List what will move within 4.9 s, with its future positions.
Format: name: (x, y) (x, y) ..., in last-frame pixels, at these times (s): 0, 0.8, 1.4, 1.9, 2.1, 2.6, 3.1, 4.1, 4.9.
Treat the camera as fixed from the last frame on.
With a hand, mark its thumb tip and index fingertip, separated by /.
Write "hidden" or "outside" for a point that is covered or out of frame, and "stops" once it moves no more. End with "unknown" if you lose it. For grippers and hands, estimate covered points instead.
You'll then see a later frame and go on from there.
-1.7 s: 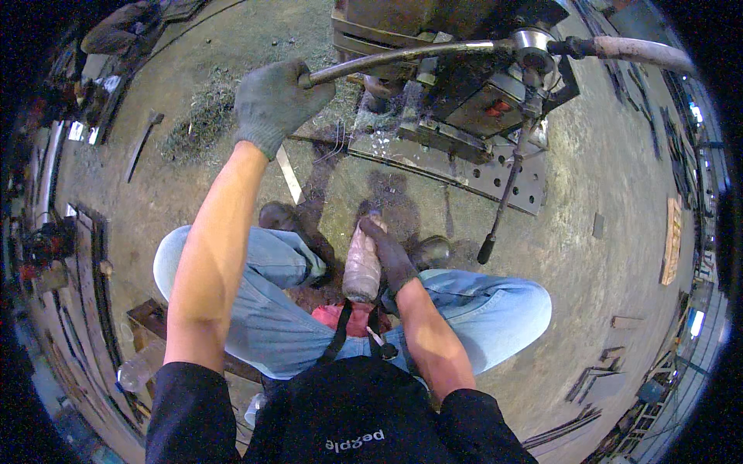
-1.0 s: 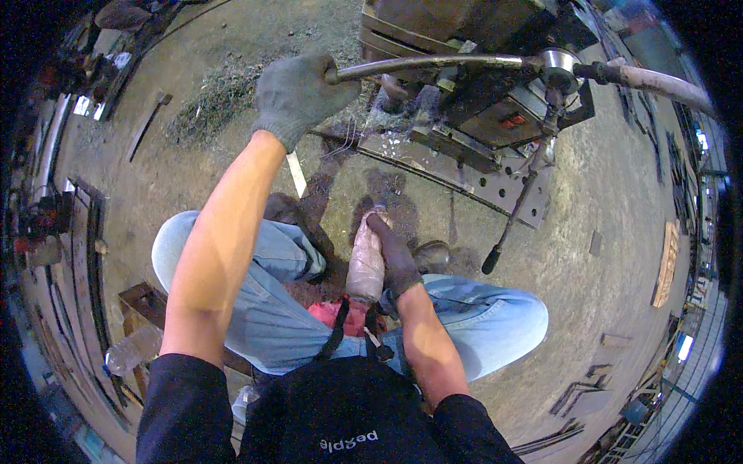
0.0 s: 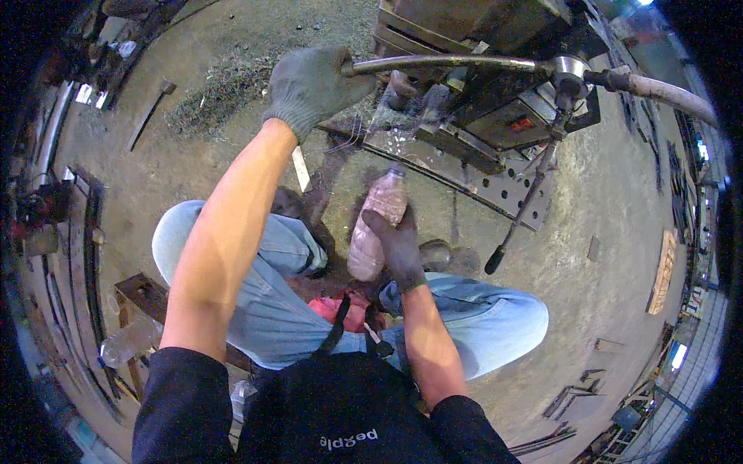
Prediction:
right hand: (366, 213)/(381, 201) (385, 210)/(377, 207) (394, 203)/(380, 205) (391, 203)/(381, 205) (391, 203)/(381, 205) (391, 206)/(379, 207) stops

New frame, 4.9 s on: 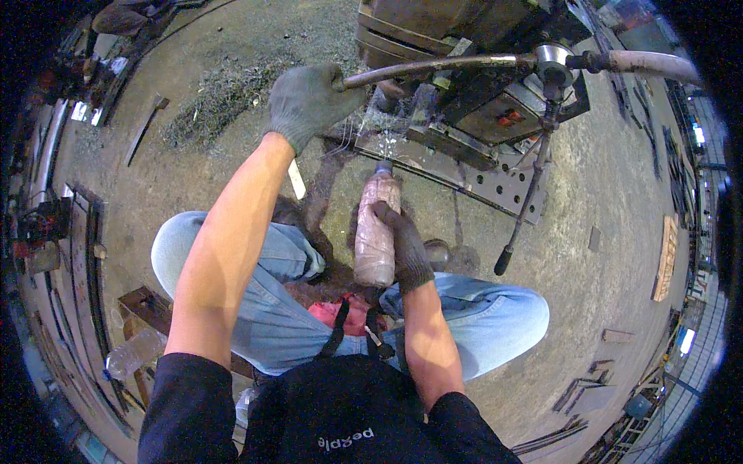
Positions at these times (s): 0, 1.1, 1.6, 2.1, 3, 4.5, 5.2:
left hand: (362, 94)/(333, 89) (365, 98)/(336, 94) (366, 97)/(338, 94) (366, 98)/(337, 96) (369, 101)/(341, 98) (368, 106)/(347, 103) (371, 110)/(351, 108)

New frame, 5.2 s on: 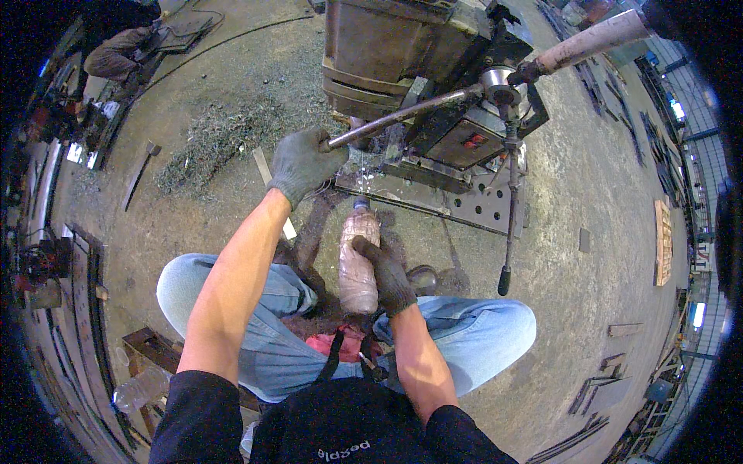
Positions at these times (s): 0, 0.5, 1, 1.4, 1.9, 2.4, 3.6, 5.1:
three-spoke drill feed handle: (502, 85) (500, 85) (498, 84) (498, 84) (499, 82) (495, 78) (492, 79) (483, 83)
right hand: (358, 239)/(356, 233) (357, 240)/(355, 233) (356, 241)/(354, 236) (350, 245)/(356, 233) (362, 262)/(377, 246) (508, 231)/(520, 224) (508, 250)/(513, 259) (509, 252)/(514, 261)

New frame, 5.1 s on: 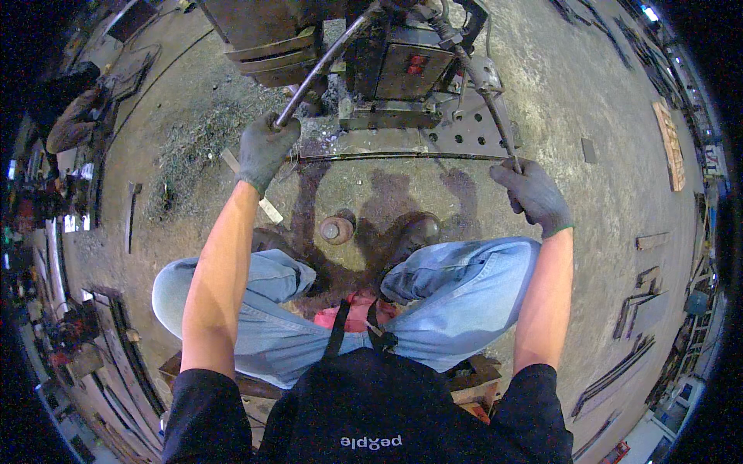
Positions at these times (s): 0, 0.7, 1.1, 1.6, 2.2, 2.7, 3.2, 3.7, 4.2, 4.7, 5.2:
three-spoke drill feed handle: (401, 3) (400, 6) (401, 5) (400, 4) (404, 3) (409, 0) outside (472, 6) (472, 6) outside (412, 37)
left hand: (297, 123)/(283, 130) (302, 124)/(287, 130) (301, 124)/(289, 129) (303, 126)/(290, 130) (302, 125)/(291, 129) (306, 126)/(294, 129) (324, 126)/(311, 130) (335, 128)/(323, 125) (330, 128)/(320, 125) (324, 124)/(309, 124) (302, 122)/(293, 129)
right hand: (496, 173)/(506, 183) (498, 168)/(510, 181) (499, 167)/(512, 183) (499, 166)/(510, 179) (495, 166)/(502, 174) (503, 162)/(513, 171) (512, 164)/(520, 175) (525, 159)/(533, 175) (533, 159)/(541, 176) (524, 154)/(535, 170) (515, 153)/(527, 163)

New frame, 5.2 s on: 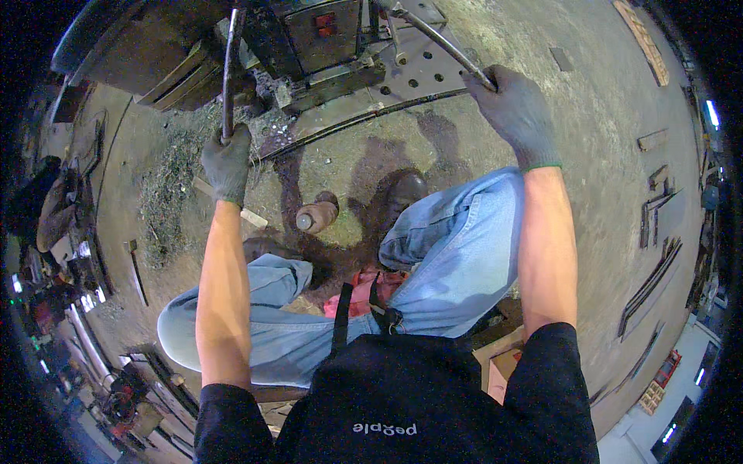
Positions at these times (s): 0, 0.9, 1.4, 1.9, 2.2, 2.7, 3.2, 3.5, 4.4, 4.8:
three-spoke drill feed handle: (313, 2) (309, 3) outside outside outside outside outside outside outside outside
long thin dark metal rod: (337, 126) (337, 126) (337, 126) (337, 126) (337, 126) (337, 126) (337, 126) (337, 126) (289, 132) (286, 126)
left hand: (245, 127)/(241, 136) (235, 131)/(229, 143) (107, 149)/(125, 147) unknown
right hand: (469, 79)/(489, 86) (448, 90)/(468, 95) (357, 139)/(382, 142) (262, 166)/(277, 167) (189, 204)/(198, 208) unknown

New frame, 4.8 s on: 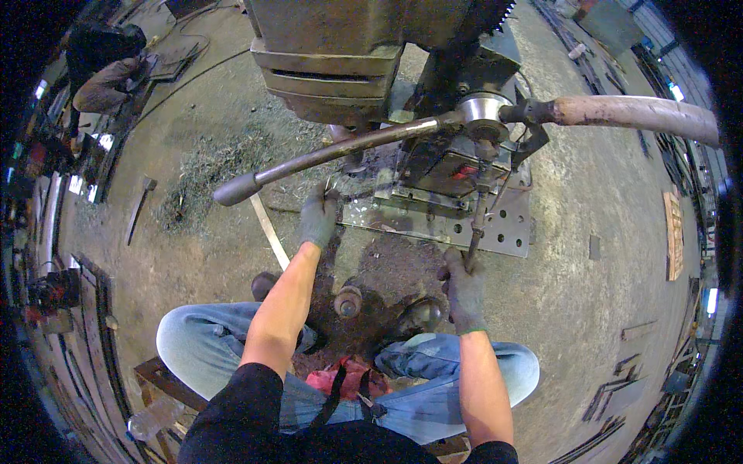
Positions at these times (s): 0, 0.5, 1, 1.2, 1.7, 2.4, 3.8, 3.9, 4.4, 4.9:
three-spoke drill feed handle: (484, 116) (495, 123) (495, 119) (493, 111) (479, 100) (473, 99) (492, 145) (488, 146) (506, 154) (527, 139)
magnetic drill press: (406, 81) (406, 81) (406, 81) (406, 81) (406, 81) (406, 81) (403, 133) (410, 127) (423, 131) (433, 128)
long thin dark metal rod: (354, 196) (357, 196) (350, 197) (353, 225) (357, 238) stops
left hand: (332, 194)/(328, 188) (346, 185)/(340, 182) (324, 193)/(317, 191) (294, 214)/(286, 214) (331, 204)/(331, 209) (449, 180)/(438, 184) (157, 111)/(169, 95) (145, 77)/(169, 56) (179, 24)/(223, 15) (165, 32)/(217, 12)
right hand: (449, 251)/(448, 268) (452, 257)/(450, 266) (453, 258)/(451, 266) (453, 251)/(451, 262) (479, 251)/(479, 255) (478, 250)/(481, 259) (649, 270)/(658, 269) (648, 288)/(660, 289) (642, 309)/(657, 315) (651, 279)/(661, 278)

